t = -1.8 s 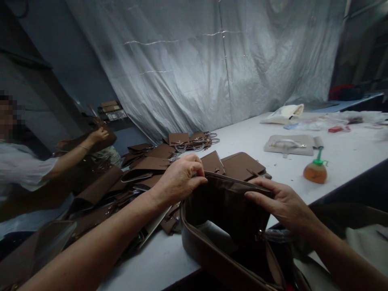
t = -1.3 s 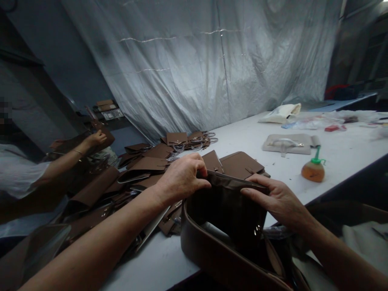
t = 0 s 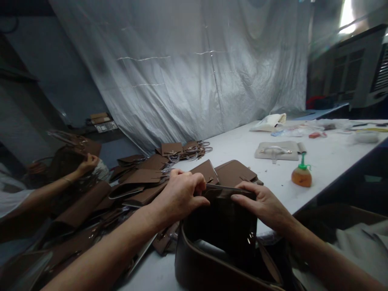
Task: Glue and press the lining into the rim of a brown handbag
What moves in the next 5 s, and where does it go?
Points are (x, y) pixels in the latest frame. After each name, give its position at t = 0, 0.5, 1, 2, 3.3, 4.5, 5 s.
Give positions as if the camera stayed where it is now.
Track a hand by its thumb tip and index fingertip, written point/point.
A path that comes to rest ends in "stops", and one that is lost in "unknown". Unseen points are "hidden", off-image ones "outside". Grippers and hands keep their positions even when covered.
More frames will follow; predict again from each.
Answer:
brown lined handbag: (218, 242) (218, 230) (217, 233) (219, 240) (214, 238) (215, 235) (208, 246)
left hand: (208, 204)/(202, 193) (203, 190)/(201, 192) (203, 189)/(201, 192) (202, 186)/(199, 190) (189, 189)/(187, 192) (190, 257)/(186, 204) (156, 244)/(189, 204)
right hand: (234, 196)/(233, 198) (231, 196)/(227, 195) (231, 194)/(228, 196) (227, 194)/(223, 195) (206, 189)/(211, 194) (200, 195)/(210, 199) (208, 207)/(219, 211)

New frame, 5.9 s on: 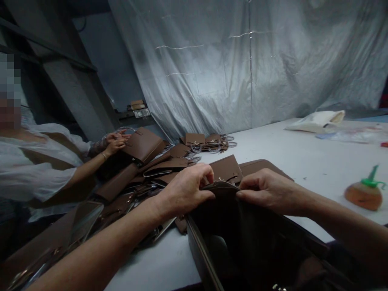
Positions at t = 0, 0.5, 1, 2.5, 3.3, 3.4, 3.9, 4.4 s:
brown lined handbag: (252, 242) (252, 244) (253, 245) (243, 241) (240, 240) (240, 240) (243, 239) (244, 241)
left hand: (211, 196)/(212, 185) (220, 193)/(218, 190) (223, 191)/(220, 192) (203, 198)/(205, 198) (201, 192)/(203, 194) (202, 193)/(203, 194) (214, 192)/(211, 194) (216, 190)/(212, 193)
right hand: (241, 195)/(248, 204) (242, 195)/(251, 204) (241, 195)/(249, 205) (225, 190)/(221, 187) (221, 186)/(222, 189) (221, 187)/(222, 188) (222, 184)/(220, 180) (227, 187)/(225, 187)

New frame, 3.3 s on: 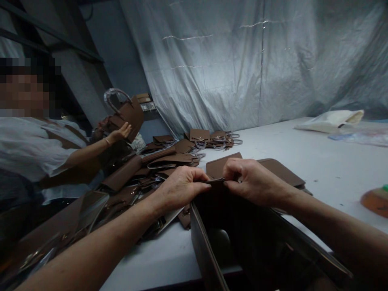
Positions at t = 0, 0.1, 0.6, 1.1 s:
left hand: (209, 188)/(211, 190) (210, 189)/(211, 190) (223, 189)/(219, 190) (225, 187)/(221, 190)
right hand: (231, 183)/(232, 186) (230, 184)/(231, 185) (232, 181)/(230, 176) (238, 184)/(234, 185)

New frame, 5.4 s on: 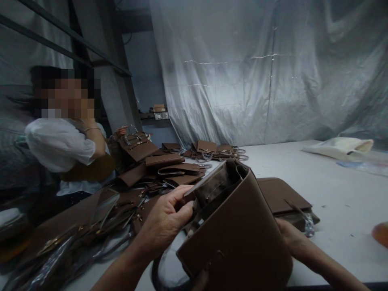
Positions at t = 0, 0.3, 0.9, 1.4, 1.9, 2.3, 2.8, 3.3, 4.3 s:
brown lined handbag: (235, 230) (232, 238) (242, 247) (240, 248) (239, 247) (238, 251) (235, 249) (233, 252) (250, 251)
left hand: (201, 202)/(206, 189) (196, 208)/(207, 195) (205, 207)/(209, 198) (207, 210)/(213, 201) (211, 208)/(211, 200) (215, 209)/(214, 206) (216, 208)/(218, 205) (216, 207)/(219, 209) (220, 206)/(219, 210)
right hand: (263, 231)/(263, 234) (277, 198)/(272, 192) (235, 198)/(235, 194) (232, 194)/(239, 199) (234, 193)/(238, 198) (225, 204)/(227, 203) (221, 200)/(226, 207) (222, 200)/(227, 208) (241, 195)/(247, 201)

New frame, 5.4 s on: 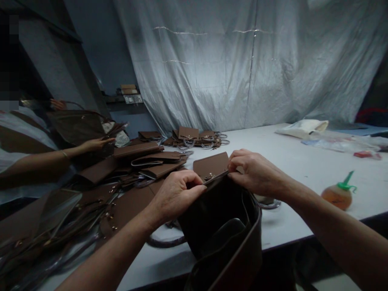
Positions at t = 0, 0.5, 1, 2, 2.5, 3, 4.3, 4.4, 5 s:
brown lined handbag: (221, 230) (222, 228) (224, 221) (216, 223) (222, 227) (245, 219) (253, 206) stops
left hand: (203, 187)/(203, 193) (203, 188)/(203, 193) (203, 188)/(201, 191) (209, 174)/(203, 179) (208, 175)/(204, 178) (206, 177)/(206, 171) (243, 161)/(236, 162) stops
right hand: (233, 173)/(235, 179) (235, 171)/(235, 177) (236, 172)/(236, 177) (236, 171)/(237, 163) unknown

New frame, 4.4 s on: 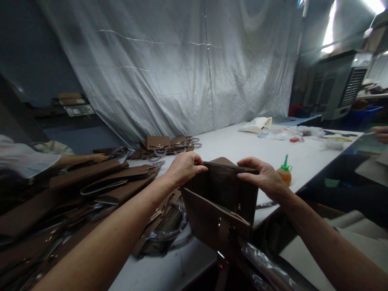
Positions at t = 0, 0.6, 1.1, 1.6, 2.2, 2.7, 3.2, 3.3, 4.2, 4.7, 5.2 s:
brown lined handbag: (219, 209) (218, 210) (218, 208) (218, 207) (218, 207) (217, 208) (217, 211) (217, 211) (223, 217) stops
left hand: (206, 168)/(202, 168) (205, 168)/(201, 169) (205, 167)/(201, 168) (204, 166)/(201, 168) (202, 165)/(199, 168) (201, 165)/(197, 167) (199, 165)/(196, 167) (198, 165)/(195, 167) (189, 182)/(194, 170) (201, 174)/(197, 172) (197, 170)/(195, 172)
right hand: (240, 175)/(239, 167) (239, 174)/(239, 167) (241, 171)/(239, 168) (239, 169)/(239, 169) (234, 166)/(233, 164) (224, 163)/(224, 165) (207, 162)/(208, 164) (204, 163)/(205, 164) (216, 170)/(217, 172) stops

